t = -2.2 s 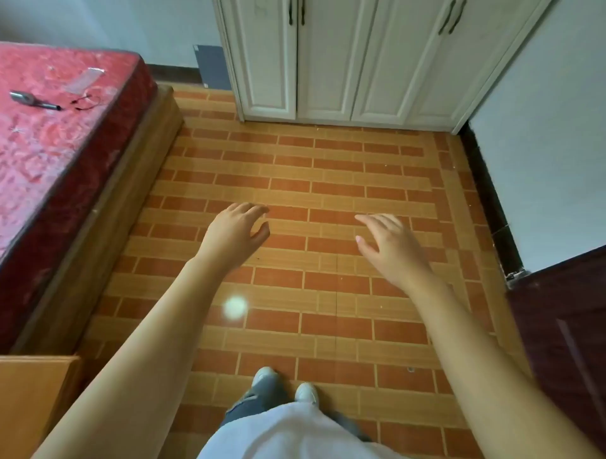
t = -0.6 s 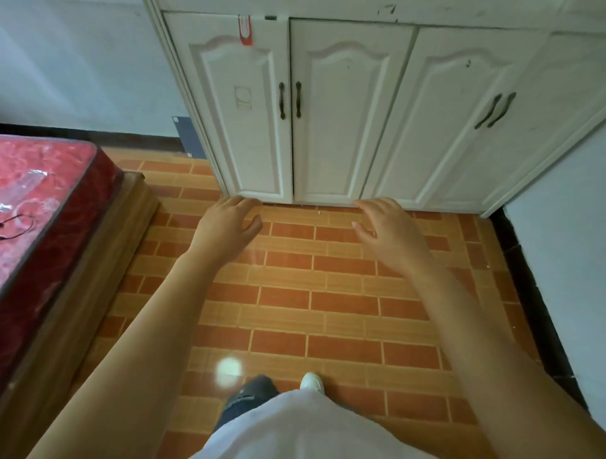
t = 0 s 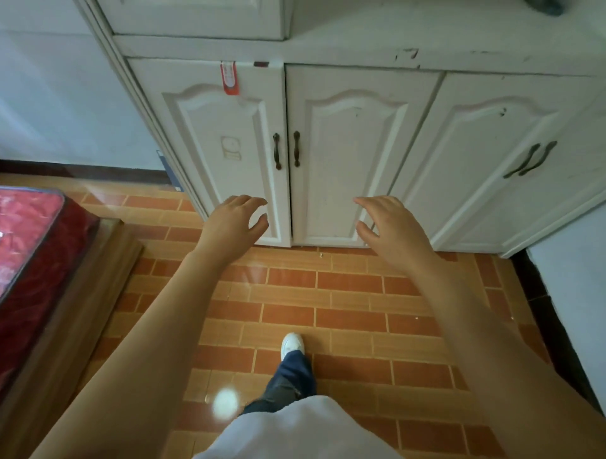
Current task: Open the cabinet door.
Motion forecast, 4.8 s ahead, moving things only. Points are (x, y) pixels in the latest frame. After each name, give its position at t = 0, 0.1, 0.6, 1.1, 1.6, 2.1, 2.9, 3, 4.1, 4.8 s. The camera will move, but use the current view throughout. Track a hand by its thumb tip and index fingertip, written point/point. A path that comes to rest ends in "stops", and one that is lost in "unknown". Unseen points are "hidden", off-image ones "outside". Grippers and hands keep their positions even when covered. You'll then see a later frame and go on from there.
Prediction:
white glass-paneled cabinet door: (194, 14) (194, 14) (194, 14) (194, 14) (194, 14) outside outside outside outside outside
left hand: (264, 213)/(263, 199) (262, 182)/(262, 171) (250, 125)/(248, 116) (237, 34)/(231, 20) outside outside outside outside outside outside
right hand: (358, 219)/(355, 195) (347, 187)/(345, 166) (324, 120)/(323, 102) (312, 14)/outside outside outside outside outside (297, 39)/outside (273, 59)/(261, 32)

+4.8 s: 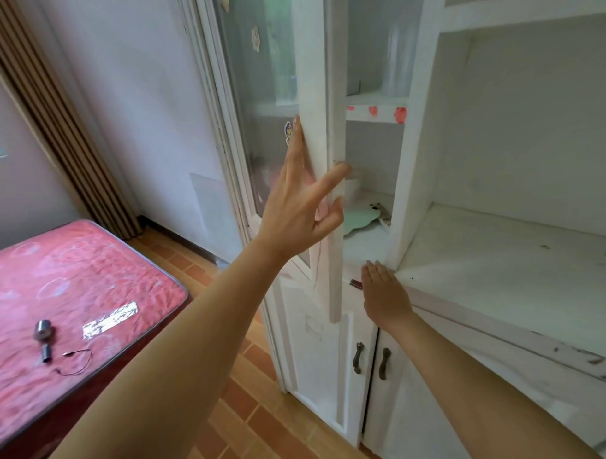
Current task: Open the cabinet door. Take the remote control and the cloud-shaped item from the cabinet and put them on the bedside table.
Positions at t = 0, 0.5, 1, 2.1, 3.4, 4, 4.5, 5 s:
white glass-paneled cabinet door: (275, 123) (249, 124) (182, 133) (146, 136) (193, 167) stops
green cloud-shaped eye mask: (358, 220) (358, 220) (358, 220) (358, 220) (358, 220) (343, 223) (347, 229) (342, 221)
left hand: (344, 190)/(348, 167) (283, 206)/(283, 183) (170, 229)/(160, 190) (73, 237)/(54, 198) (303, 237)/(304, 219) (294, 220)/(290, 204) (297, 221)/(295, 208) (294, 220)/(290, 201)
right hand: (370, 288)/(366, 258) (369, 298)/(366, 264) (336, 298)/(335, 262) (316, 292)/(317, 256) (347, 246)/(352, 224) (354, 220)/(363, 214) (360, 222)/(368, 218) (358, 216)/(356, 211)

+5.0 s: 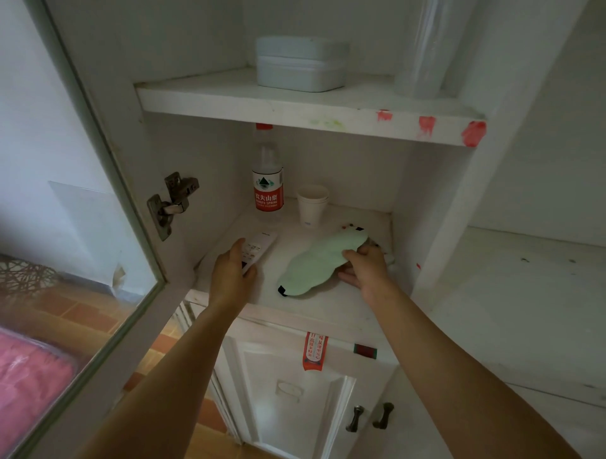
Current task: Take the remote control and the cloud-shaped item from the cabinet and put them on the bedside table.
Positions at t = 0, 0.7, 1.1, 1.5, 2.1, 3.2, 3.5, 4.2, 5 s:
white remote control: (256, 250) (231, 281) (219, 375) outside hidden hidden hidden hidden hidden
green cloud-shaped eye mask: (322, 260) (324, 283) (346, 386) outside hidden hidden hidden hidden hidden
left hand: (252, 265)/(241, 237) (232, 303)/(215, 268) (222, 419)/(197, 371) outside unknown
right hand: (343, 252)/(343, 247) (348, 280)/(346, 267) (389, 397)/(379, 363) outside unknown

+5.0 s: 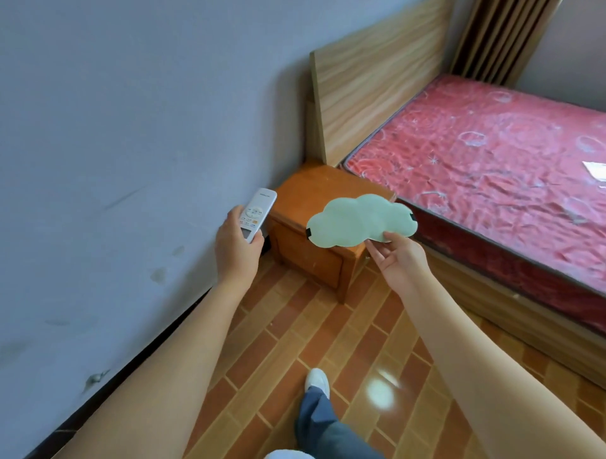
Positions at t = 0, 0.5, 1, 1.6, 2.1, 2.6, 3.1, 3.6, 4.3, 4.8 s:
white remote control: (255, 214) (277, 137) (299, 103) (314, 118) (317, 151) (319, 169) (320, 172) (319, 172) (326, 144) (326, 144)
green cloud-shaped eye mask: (362, 221) (350, 151) (346, 123) (352, 133) (351, 164) (349, 182) stops
left hand: (257, 230)/(241, 206) (278, 148)/(267, 130) (297, 111)/(295, 97) (311, 124)/(311, 114) (316, 157)/(313, 148) (320, 175)/(316, 166) (321, 180)/(315, 171) (321, 180)/(314, 171) (331, 153)/(333, 144) (364, 124)/(374, 118)
right hand: (380, 234)/(385, 223) (363, 156)/(369, 153) (354, 132)/(359, 129) (357, 142)/(364, 139) (354, 171)/(361, 172) (351, 189)/(357, 188) (352, 193)/(357, 193) (351, 194)/(353, 197) (373, 167)/(381, 161) (410, 144)/(430, 133)

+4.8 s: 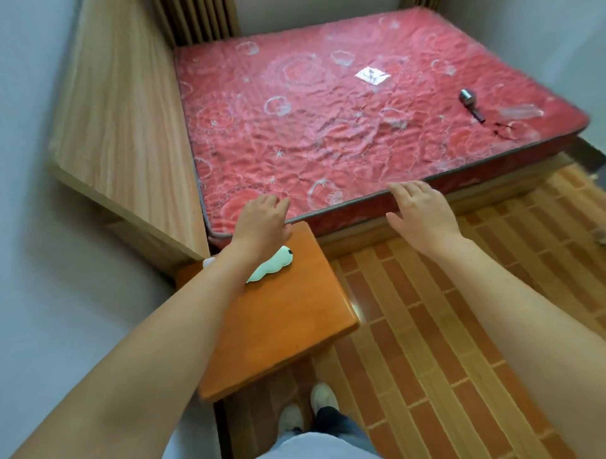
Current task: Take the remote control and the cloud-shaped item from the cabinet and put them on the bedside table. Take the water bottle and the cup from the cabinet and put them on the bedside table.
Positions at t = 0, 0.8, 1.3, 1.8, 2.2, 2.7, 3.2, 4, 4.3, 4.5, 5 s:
left hand: (287, 222)/(284, 201) outside outside outside outside outside outside outside outside outside outside
right hand: (387, 212)/(390, 181) outside unknown

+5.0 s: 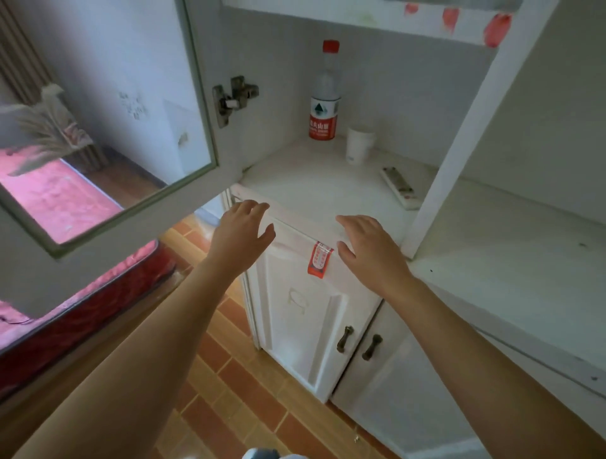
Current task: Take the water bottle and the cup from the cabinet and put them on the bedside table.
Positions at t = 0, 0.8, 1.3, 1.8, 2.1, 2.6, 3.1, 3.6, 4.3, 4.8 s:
water bottle with red cap: (326, 95) (326, 95) (326, 100) (325, 99) (321, 99) (298, 106) (257, 132) (195, 194) outside hidden
stack of white paper cups: (360, 144) (360, 144) (362, 142) (360, 145) (357, 145) (347, 154) (329, 183) (305, 221) (212, 436) outside
left hand: (272, 224)/(265, 203) (310, 153)/(297, 130) (326, 136)/(312, 123) (332, 134)/(318, 122) (329, 134)/(313, 124) (314, 149)/(293, 137) (284, 183)/(253, 165) (241, 245)/(201, 230) outside unknown
right hand: (339, 239)/(338, 213) (346, 164)/(362, 154) (349, 148)/(384, 140) (346, 145)/(367, 146) (347, 145)/(368, 144) (334, 156)/(358, 153) (320, 190)/(340, 177) (298, 239)/(314, 214) outside/(219, 399) outside

